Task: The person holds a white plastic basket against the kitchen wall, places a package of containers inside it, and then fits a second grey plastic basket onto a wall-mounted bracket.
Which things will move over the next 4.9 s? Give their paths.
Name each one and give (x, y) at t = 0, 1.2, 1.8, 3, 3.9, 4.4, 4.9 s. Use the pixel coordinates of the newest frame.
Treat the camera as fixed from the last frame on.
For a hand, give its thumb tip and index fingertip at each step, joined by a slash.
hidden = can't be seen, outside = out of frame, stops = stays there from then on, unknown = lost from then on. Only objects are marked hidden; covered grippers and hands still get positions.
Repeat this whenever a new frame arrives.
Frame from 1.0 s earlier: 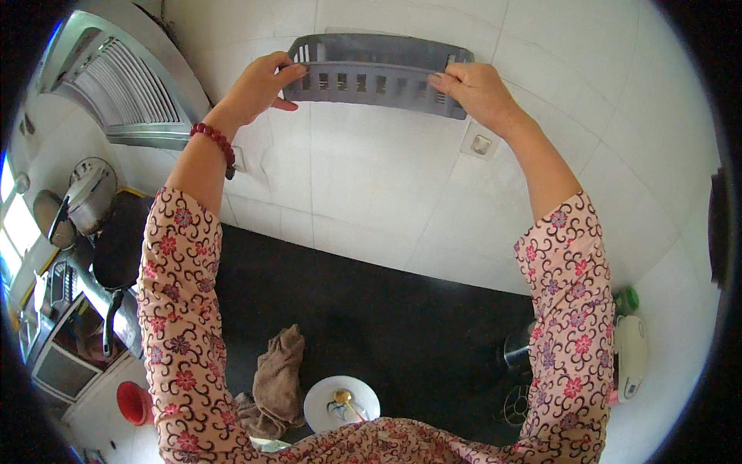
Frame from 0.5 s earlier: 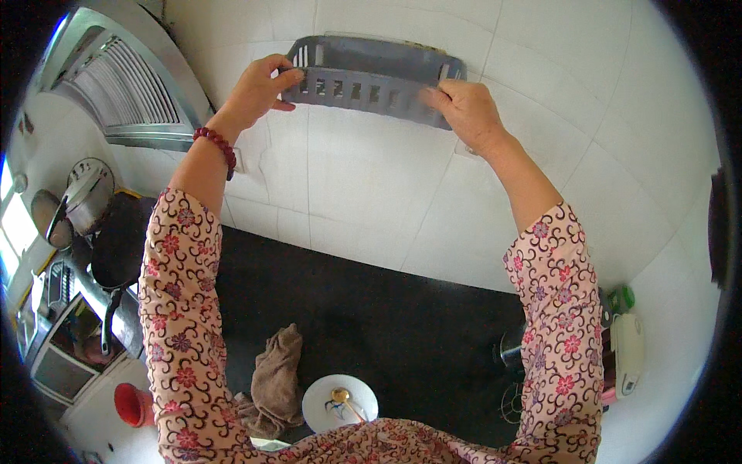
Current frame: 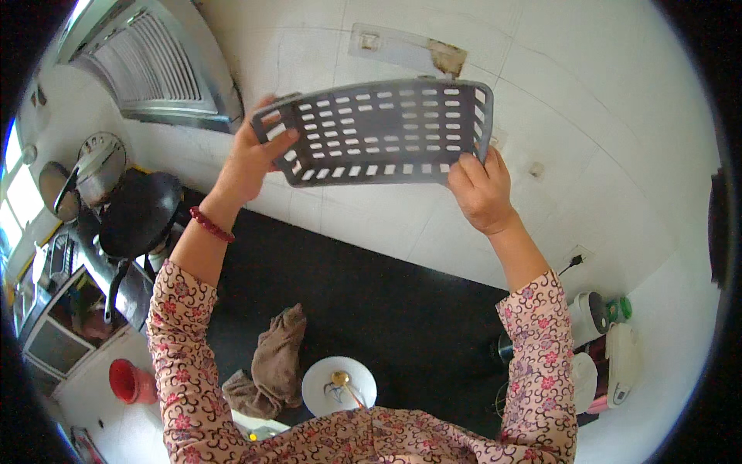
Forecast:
grey slotted plastic basket: (373, 132) (397, 120) (403, 130) (377, 99) (372, 100) (384, 65) (398, 52)
left hand: (292, 126)/(280, 95) (311, 127)/(304, 83) (318, 142)/(307, 93) (318, 114)/(316, 100) (312, 117)/(308, 100) (324, 77)/(314, 71) (348, 58)/(343, 49)
right hand: (449, 175)/(461, 173) (478, 179)/(474, 163) (478, 201)/(480, 172) (484, 45)/(480, 31) (464, 55)/(458, 43) (448, 49)/(452, 50) (449, 67)/(465, 63)

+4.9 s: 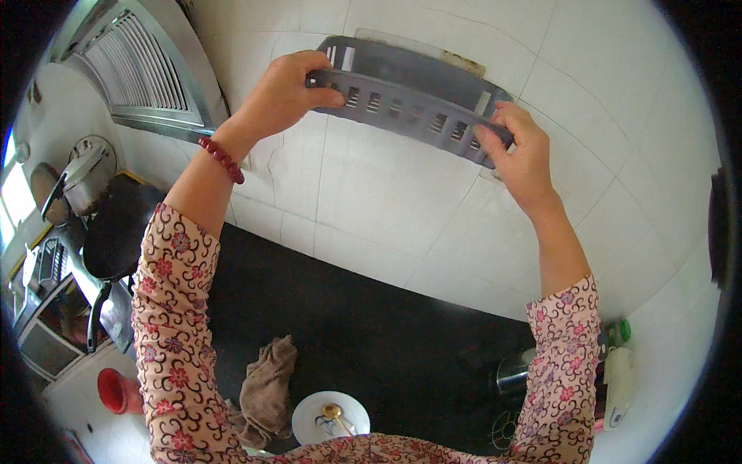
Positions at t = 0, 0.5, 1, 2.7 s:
grey slotted plastic basket: (409, 100) (408, 77) (408, 90) (405, 97)
left hand: (335, 98)/(328, 82) (332, 79)/(323, 66) (327, 89)/(319, 76) (327, 102)/(324, 83)
right hand: (474, 135)/(494, 129) (469, 95)/(494, 108) (467, 107)/(489, 129) (459, 134)/(483, 144)

